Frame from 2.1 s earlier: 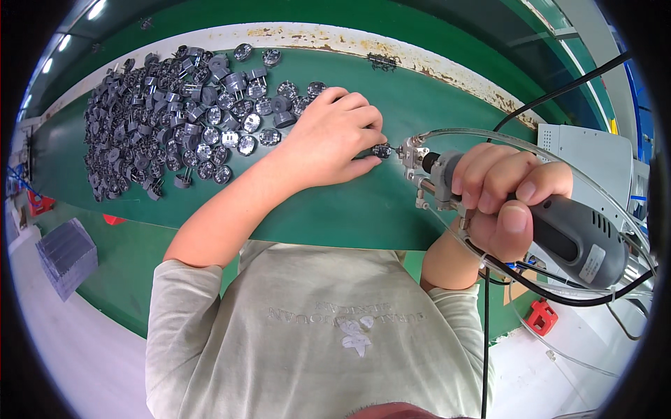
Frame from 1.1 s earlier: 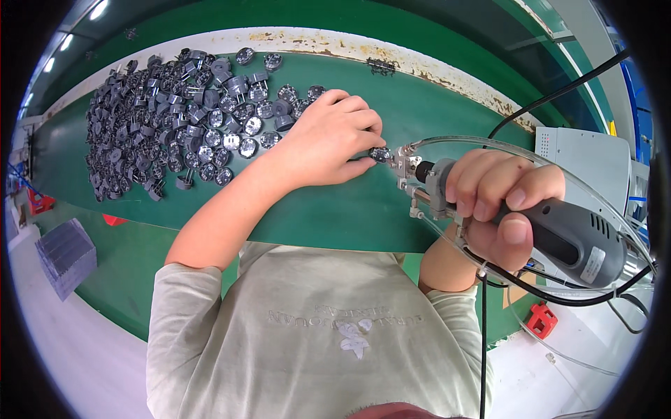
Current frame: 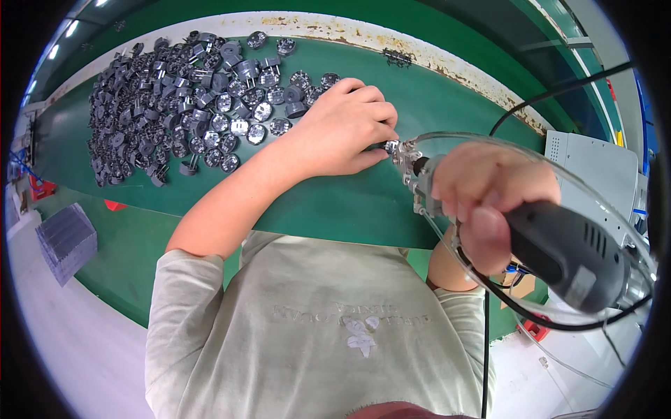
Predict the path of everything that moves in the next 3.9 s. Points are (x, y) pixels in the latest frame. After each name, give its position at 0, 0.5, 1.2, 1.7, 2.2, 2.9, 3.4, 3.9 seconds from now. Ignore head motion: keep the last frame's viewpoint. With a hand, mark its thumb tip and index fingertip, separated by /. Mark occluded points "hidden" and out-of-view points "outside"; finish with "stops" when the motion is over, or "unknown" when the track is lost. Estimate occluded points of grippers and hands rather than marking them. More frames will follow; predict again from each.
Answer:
gray electric screwdriver: (537, 233) (584, 280) (573, 242) (560, 225) (551, 219) (553, 230) (549, 231) (538, 246)
round gray plug: (389, 148) (417, 33) outside stops
round gray plug: hidden (359, 150) (416, 154) (413, 149) (409, 153) (401, 153) stops
left hand: (378, 154)/(386, 141) (391, 47)/(392, 33) (375, 161)/(386, 139) (382, 160)/(388, 140) stops
right hand: (462, 229)/(493, 200) (543, 292)/(570, 243) (537, 261)/(562, 216) (514, 244)/(538, 195) (492, 211)/(510, 183) (520, 251)/(538, 205) (509, 248)/(527, 206) (451, 239)/(498, 213)

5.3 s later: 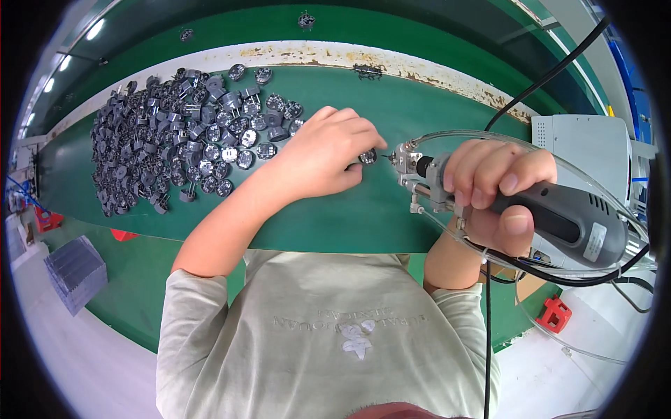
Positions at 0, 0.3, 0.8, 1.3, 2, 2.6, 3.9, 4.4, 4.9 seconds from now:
gray electric screwdriver: (537, 207) (533, 207) (521, 206) (524, 208) (541, 204) (544, 211) (498, 158) (533, 201) (515, 198)
round gray plug: (367, 156) (370, 159) (369, 159) (364, 159) (334, 22) (174, 37) stops
round gray plug: (292, 110) (292, 110) (292, 110) (292, 110) (292, 110) (372, 150) stops
left hand: (362, 166)/(377, 145) (365, 171)/(387, 142) (361, 168)/(386, 140) (359, 167)/(385, 140) (337, 31)/(334, 14) (367, 161)/(380, 134) (361, 159)/(367, 141) stops
right hand: (507, 244)/(515, 183) (499, 243)/(510, 183) (481, 246)/(495, 183) (488, 238)/(503, 185) (503, 225)/(512, 177) (514, 242)/(521, 184) (397, 152)/(431, 138) (498, 232)/(508, 178) (474, 222)/(477, 176)

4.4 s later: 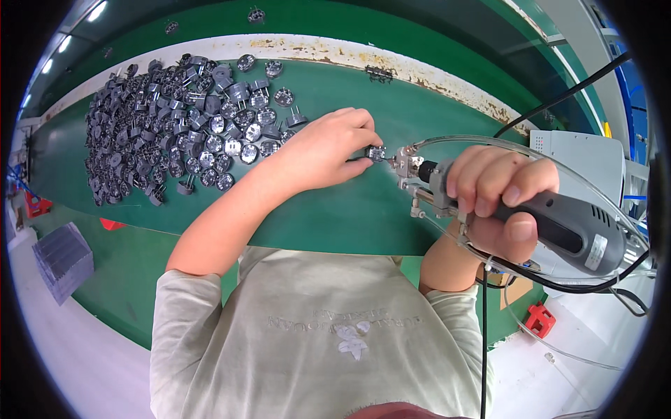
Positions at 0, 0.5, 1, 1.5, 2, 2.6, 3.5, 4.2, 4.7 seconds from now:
gray electric screwdriver: (541, 217) (525, 214) (499, 211) (569, 222) (563, 235) (537, 218) (525, 196) (530, 216) (523, 216)
round gray plug: (375, 153) (378, 151) (377, 157) (355, 17) (217, 5) stops
round gray plug: (283, 96) (283, 96) (283, 96) (298, 97) (314, 99) (381, 155) stops
left hand: (363, 162)/(376, 143) (363, 162)/(377, 144) (364, 162)/(375, 148) (350, 31)/(350, 9) (303, 105)/(314, 85) (368, 166)/(375, 146) (369, 165)/(375, 148) stops
right hand: (509, 243)/(519, 194) (488, 233)/(492, 191) (395, 209)/(433, 186) (554, 237)/(550, 185) (535, 267)/(542, 205) (505, 244)/(513, 193) (443, 168)/(465, 161) (503, 236)/(502, 196) (480, 233)/(488, 200)

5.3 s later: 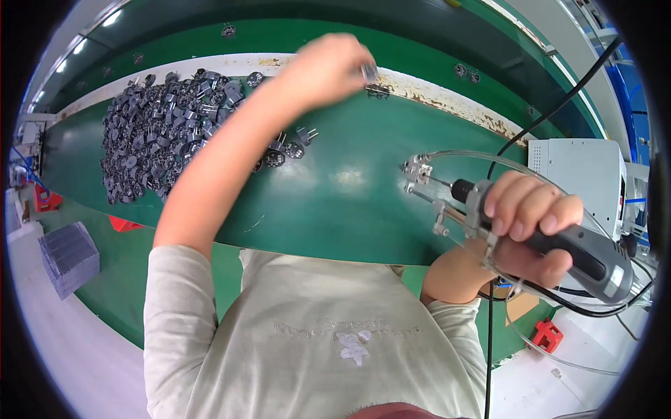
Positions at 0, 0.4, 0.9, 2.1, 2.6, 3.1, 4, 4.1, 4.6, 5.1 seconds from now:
gray electric screwdriver: (560, 241) (541, 227) (535, 230) (506, 215) (503, 214) (496, 183) (500, 212) (494, 211) (555, 237) (546, 225)
round gray plug: (368, 72) (195, 35) stops
round gray plug: (459, 70) (459, 70) (383, 153) (364, 157) (359, 158) (359, 168) (355, 160) (356, 160) (365, 137) (316, 29)
left hand: (358, 79)/(363, 67) (432, 68)/(451, 49) (377, 167)/(371, 147) (364, 180)/(375, 162) (363, 180)/(373, 162) (363, 178)/(373, 162) (361, 179)/(376, 162) (361, 179)/(376, 162) (366, 137)/(373, 124) (320, 39)/(318, 23)
right hand: (552, 280)/(547, 222) (510, 253)/(518, 199) (508, 253)/(519, 207) (465, 233)/(481, 197) (469, 239)/(479, 198) (419, 183)/(450, 167) (466, 231)/(469, 200) (457, 230)/(463, 201) (537, 271)/(526, 218) (524, 247)/(522, 200)

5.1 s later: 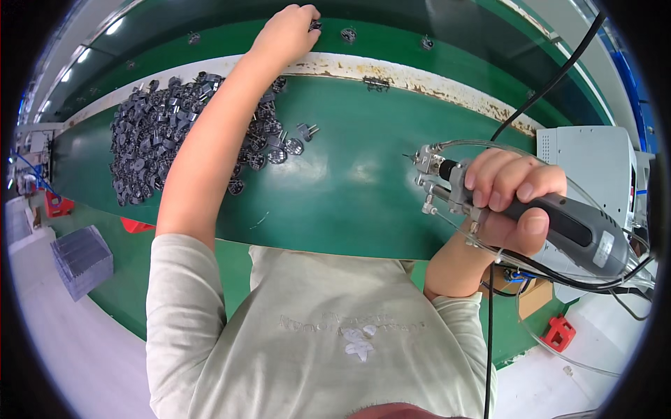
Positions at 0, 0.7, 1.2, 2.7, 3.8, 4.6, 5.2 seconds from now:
gray electric screwdriver: (551, 218) (514, 200) (506, 200) (499, 204) (547, 216) (520, 205) (512, 205)
round gray plug: (315, 25) (134, 64) stops
round gray plug: (348, 35) (380, 165) (379, 164) (375, 162) (299, 23) (210, 38) (210, 38)
round gray plug: (427, 43) (427, 43) (427, 43) (427, 43) (427, 43) (380, 159) (377, 158)
left hand: (322, 35)/(319, 20) (374, 178)/(379, 157) (374, 177)/(380, 157) (369, 173)/(381, 158) (307, 32)/(306, 17) (378, 176)/(386, 157) (378, 176)/(385, 158)
right hand: (527, 241)/(526, 192) (478, 214)/(486, 183) (457, 215)/(479, 182) (455, 217)/(467, 191) (511, 232)/(514, 190) (492, 213)/(491, 183) (469, 226)/(486, 185)

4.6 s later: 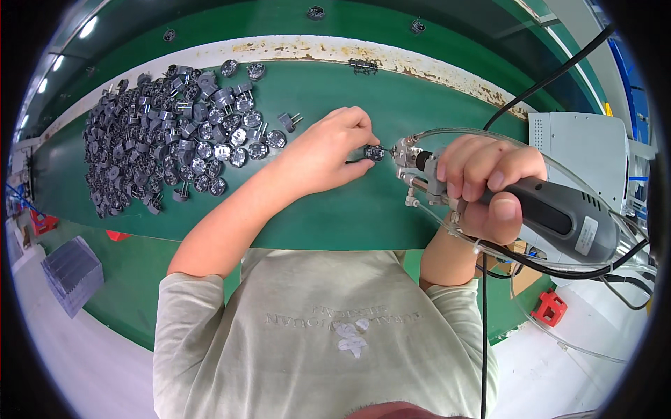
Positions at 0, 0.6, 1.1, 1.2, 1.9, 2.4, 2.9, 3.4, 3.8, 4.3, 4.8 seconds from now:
gray electric screwdriver: (530, 203) (524, 206) (525, 209) (524, 207) (518, 205) (515, 184) (528, 206) (512, 215) (519, 207) (554, 214) (553, 215)
round gray plug: (374, 152) (369, 150) (367, 151) (368, 150) (366, 152) (364, 158) (366, 153) (365, 153) (365, 165) (356, 84) (344, 2)
round gray plug: (417, 26) (417, 26) (417, 26) (417, 26) (417, 26) (417, 26) (417, 26) (417, 26) (417, 26) (417, 26) (385, 160)
left hand: (366, 164)/(374, 144) (366, 165)/(372, 145) (366, 164)/(374, 144) (366, 165)/(374, 145) (367, 164)/(374, 145) (368, 163)/(373, 144) (361, 164)/(373, 144) (362, 165)/(374, 146) (364, 159)/(371, 146) (302, 6)/outside (366, 161)/(378, 138)
right hand: (502, 213)/(498, 178) (480, 230)/(494, 181) (491, 222)/(490, 185) (493, 221)/(492, 185) (483, 219)/(483, 181) (436, 183)/(466, 160) (491, 228)/(495, 189) (438, 219)/(467, 195) (442, 228)/(468, 186) (514, 214)/(520, 177) (514, 222)/(520, 189)

